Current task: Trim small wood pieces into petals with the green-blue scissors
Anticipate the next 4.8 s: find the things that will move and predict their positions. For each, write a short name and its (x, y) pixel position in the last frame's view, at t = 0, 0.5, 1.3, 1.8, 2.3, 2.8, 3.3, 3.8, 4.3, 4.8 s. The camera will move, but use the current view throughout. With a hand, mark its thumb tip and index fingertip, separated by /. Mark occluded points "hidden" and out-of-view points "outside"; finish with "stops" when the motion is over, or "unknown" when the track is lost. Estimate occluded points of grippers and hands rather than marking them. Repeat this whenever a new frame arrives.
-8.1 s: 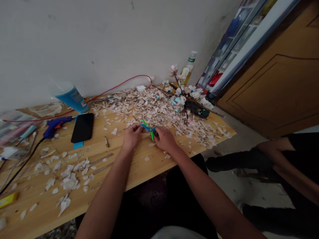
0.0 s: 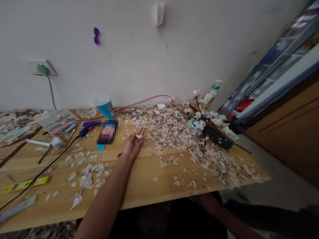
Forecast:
green-blue scissors: hidden (157, 196) (158, 145) (157, 145) (157, 146) (158, 145) (159, 144) stops
small pale wood piece: (139, 136) (140, 138) (143, 140) (143, 140) (144, 141) (147, 141) (146, 138) (151, 143) (149, 141) (147, 142)
left hand: (136, 131)/(137, 132) (137, 134)/(136, 136) (140, 135)/(139, 134) (141, 135)/(139, 135) (142, 135)/(140, 135) (147, 137)/(143, 133) (151, 140)/(150, 137) (158, 146)/(157, 140) (151, 141)/(149, 135) (149, 140)/(148, 134)

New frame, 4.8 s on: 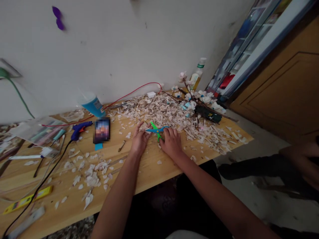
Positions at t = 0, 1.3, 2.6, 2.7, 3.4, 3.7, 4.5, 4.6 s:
small pale wood piece: (145, 131) (146, 132) (141, 126) (138, 124) (134, 127) (137, 128) (149, 132) (148, 132)
left hand: (146, 129)/(144, 123) (141, 125)/(147, 127) (140, 126)/(142, 125) (137, 126)/(139, 124) (135, 128)/(134, 125) (138, 127)/(137, 126) (152, 130)/(152, 132) (153, 130)/(151, 132)
right hand: (161, 138)/(163, 130) (161, 138)/(163, 131) (163, 136)/(165, 131) (164, 135)/(165, 129) (165, 135)/(168, 127) (159, 133)/(158, 128) (156, 130)/(158, 124) (156, 130)/(158, 124)

